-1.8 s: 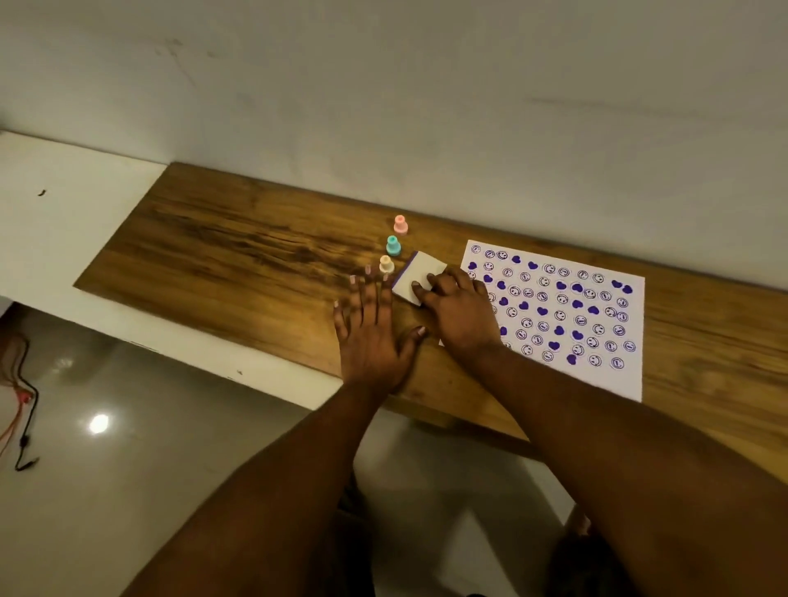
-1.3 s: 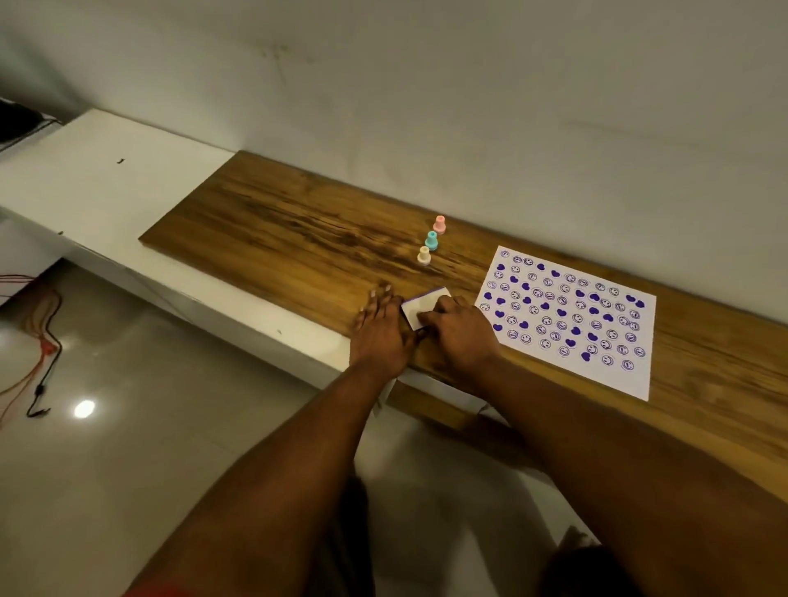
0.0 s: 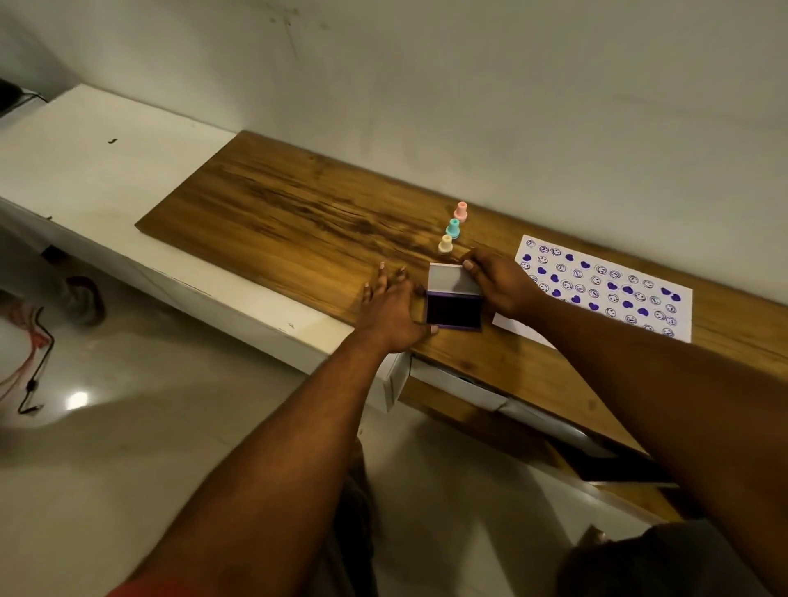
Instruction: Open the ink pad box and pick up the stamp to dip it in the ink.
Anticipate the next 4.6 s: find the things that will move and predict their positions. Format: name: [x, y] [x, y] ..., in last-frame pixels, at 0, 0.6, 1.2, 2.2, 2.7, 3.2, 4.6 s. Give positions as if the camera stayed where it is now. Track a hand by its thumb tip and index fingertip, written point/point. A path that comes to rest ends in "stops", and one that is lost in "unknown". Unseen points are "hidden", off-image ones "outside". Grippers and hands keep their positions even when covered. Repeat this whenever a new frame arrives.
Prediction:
cream stamp: [446, 245] [446, 245] [446, 242] [397, 288] [398, 286] [400, 284] [457, 305]
left hand: [435, 327]/[421, 291] [436, 327]/[420, 291] [416, 305]/[401, 274] [393, 296]/[387, 282] [390, 295]/[384, 276] [396, 298]/[383, 278] [453, 318]/[446, 285]
right hand: [466, 262]/[463, 268] [462, 262]/[463, 262] [448, 238]/[455, 229] [400, 290]/[399, 280] [398, 287]/[401, 279] [401, 289]/[399, 279] [460, 312]/[461, 296]

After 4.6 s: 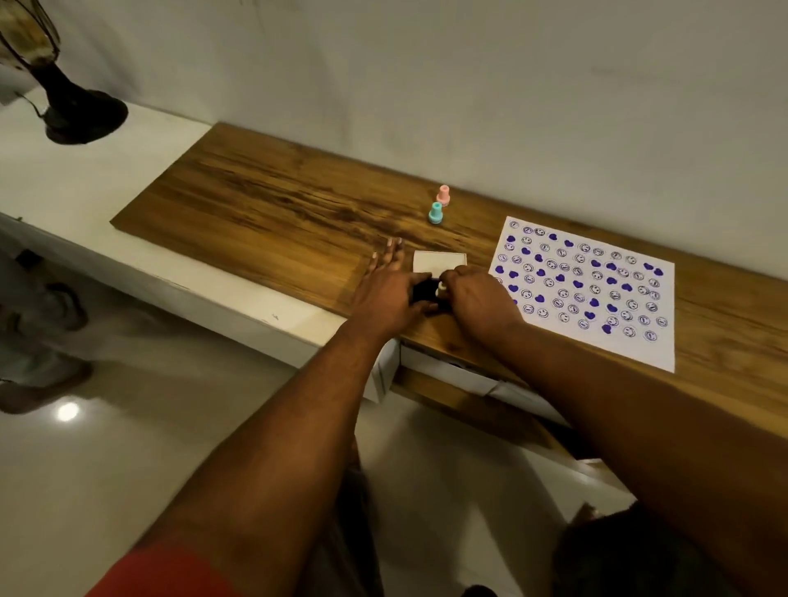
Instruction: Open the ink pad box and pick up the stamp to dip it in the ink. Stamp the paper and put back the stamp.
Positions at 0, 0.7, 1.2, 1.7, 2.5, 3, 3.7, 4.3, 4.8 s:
cream stamp: [442, 288] [461, 276] [664, 334] [659, 334] [710, 291] [651, 342] [772, 296] [669, 260] [442, 268]
left hand: [438, 300]/[430, 268] [435, 301]/[427, 261] [606, 340]/[598, 286] [631, 350]/[614, 300] [620, 349]/[612, 297] [615, 352]/[611, 299] [618, 351]/[615, 298] [566, 295]/[551, 245] [394, 294]/[374, 264]
right hand: [444, 294]/[444, 278] [460, 276]/[458, 267] [649, 337]/[652, 328] [637, 338]/[641, 328] [677, 294]/[680, 284] [631, 343]/[635, 337] [740, 291]/[732, 291] [625, 255]/[629, 253] [430, 268]/[432, 259]

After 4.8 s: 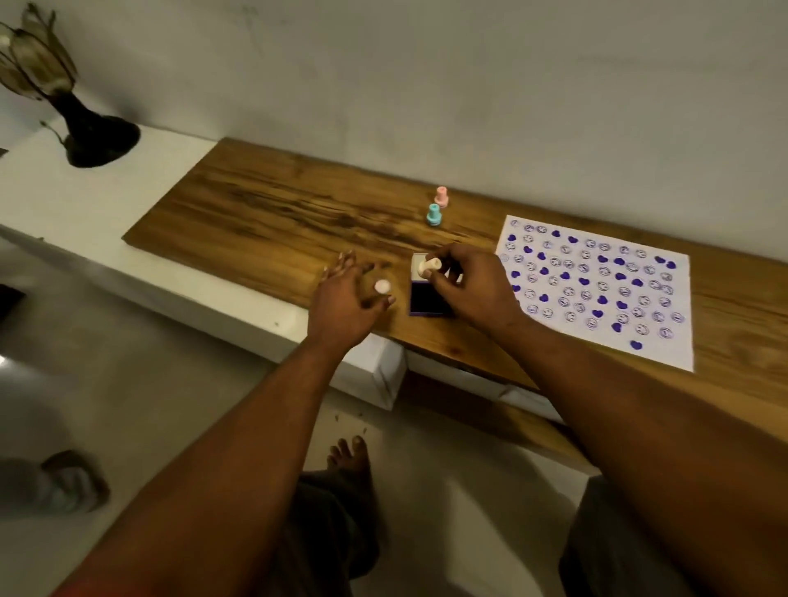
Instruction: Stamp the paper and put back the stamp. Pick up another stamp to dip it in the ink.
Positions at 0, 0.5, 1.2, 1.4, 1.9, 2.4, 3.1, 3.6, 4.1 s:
cream stamp: [430, 266] [378, 279] [382, 280] [363, 268] stops
teal stamp: [433, 214] [433, 214] [433, 214] [433, 214] [435, 210] [393, 239] [395, 303] [388, 299] [387, 296]
left hand: [393, 297]/[372, 268] [382, 290]/[372, 277] [381, 288]/[376, 281] [380, 286]/[373, 275] [365, 273]/[354, 262] [363, 274]/[344, 257] [370, 305]/[356, 284] [386, 313]/[383, 301] [386, 309]/[379, 298]
right hand: [426, 269]/[429, 259] [382, 279]/[377, 270] [386, 283]/[387, 275] [381, 265]/[389, 244] [426, 217]/[438, 191] [389, 239]/[396, 233] [394, 306]/[397, 298] [388, 302]/[398, 300] [388, 299]/[392, 289]

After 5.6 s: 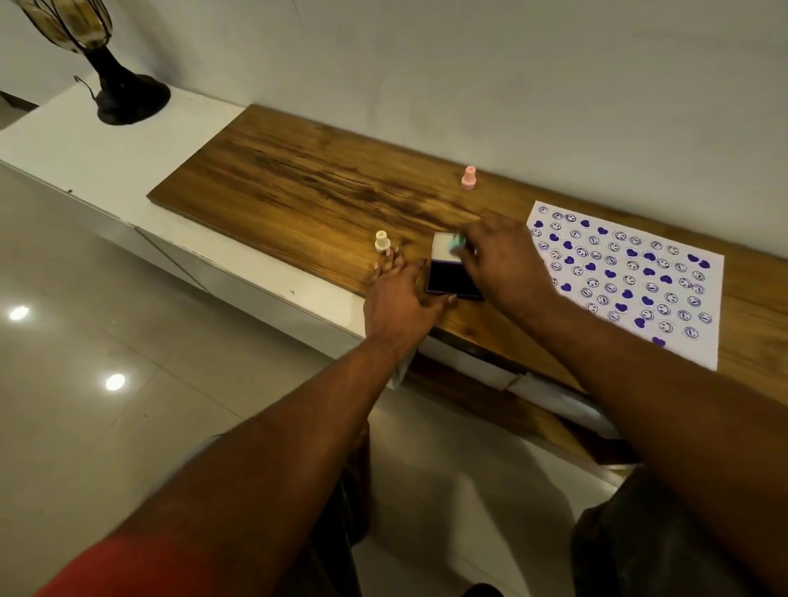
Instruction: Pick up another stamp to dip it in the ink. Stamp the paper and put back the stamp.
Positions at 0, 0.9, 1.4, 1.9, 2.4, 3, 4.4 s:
teal stamp: [457, 244] [488, 241] [729, 330] [703, 335] [696, 337] [693, 342] [751, 274]
left hand: [453, 292]/[424, 255] [481, 289]/[439, 246] [669, 349]/[660, 283] [668, 346]/[667, 301] [666, 345]/[663, 302] [668, 346]/[668, 303] [675, 340]/[665, 293]
right hand: [458, 242]/[462, 232] [488, 242]/[492, 233] [725, 335]/[731, 324] [701, 338]/[706, 326] [695, 340]/[697, 330] [691, 349]/[696, 334] [749, 270]/[742, 274]

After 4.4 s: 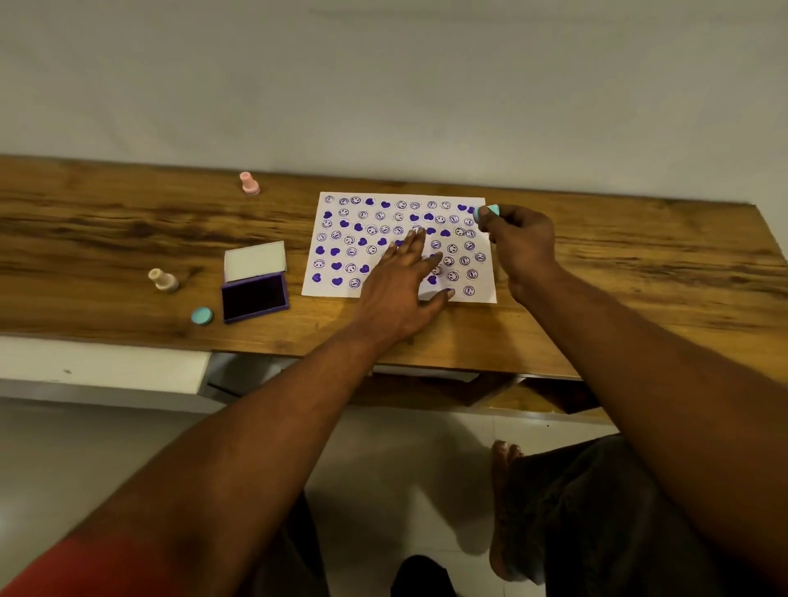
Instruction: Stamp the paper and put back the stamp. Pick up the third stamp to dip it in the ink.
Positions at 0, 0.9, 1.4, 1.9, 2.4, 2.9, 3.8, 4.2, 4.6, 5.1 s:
teal stamp: [488, 213] [203, 267] [185, 300] [192, 304] [199, 280] [188, 267] stops
pink stamp: [249, 183] [249, 183] [249, 183] [249, 183] [249, 183] [249, 183] [247, 193] [224, 229] [212, 280] [216, 283]
left hand: [452, 288]/[438, 248] [188, 301]/[167, 286] [196, 317]/[183, 306] [195, 317]/[185, 306] [195, 311]/[189, 300] [196, 310]/[189, 295] [203, 301]/[197, 289] [202, 301]/[194, 290] [199, 298]/[181, 281] [198, 294]/[185, 276]
right hand: [483, 210]/[485, 214] [191, 265]/[199, 257] [180, 303]/[177, 291] [180, 299]/[188, 295] [191, 284]/[202, 269] [187, 267]/[191, 238] [230, 200]/[236, 183] [197, 233]/[203, 214] [180, 288]/[191, 279] [185, 285]/[194, 278]

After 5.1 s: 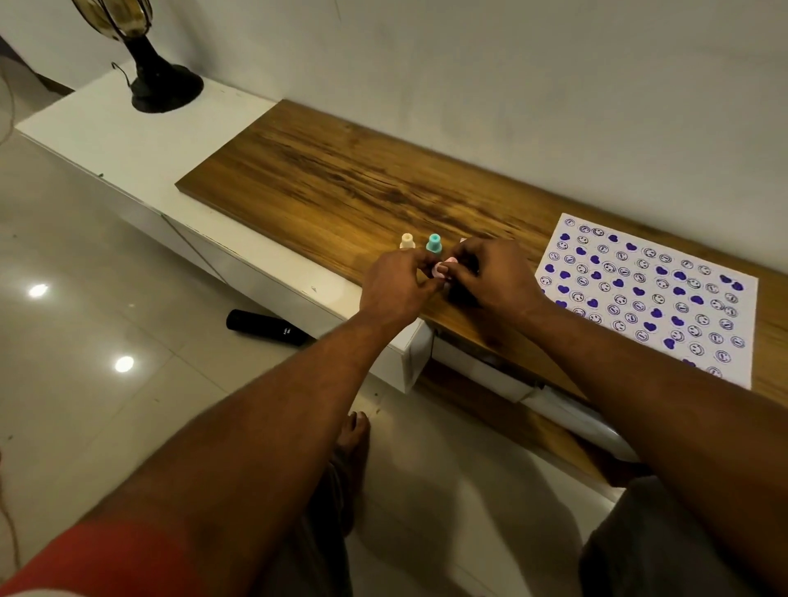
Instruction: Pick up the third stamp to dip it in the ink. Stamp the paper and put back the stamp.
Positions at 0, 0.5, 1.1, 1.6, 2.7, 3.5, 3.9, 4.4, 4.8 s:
pink stamp: [447, 266] [457, 259] [490, 266] [495, 210] [486, 283] [765, 368] [751, 372] outside [734, 376]
left hand: [445, 273]/[436, 253] [436, 285]/[428, 270] [455, 280]/[438, 250] [480, 299]/[466, 260] [480, 301]/[465, 251] [721, 380]/[713, 320] [712, 379]/[706, 335] stops
right hand: [443, 262]/[446, 258] [454, 257]/[457, 247] [486, 266]/[487, 253] [499, 204]/[496, 200] [491, 281]/[488, 271] [755, 372]/[758, 360] [744, 373]/[748, 362] outside [729, 382]/[733, 372]

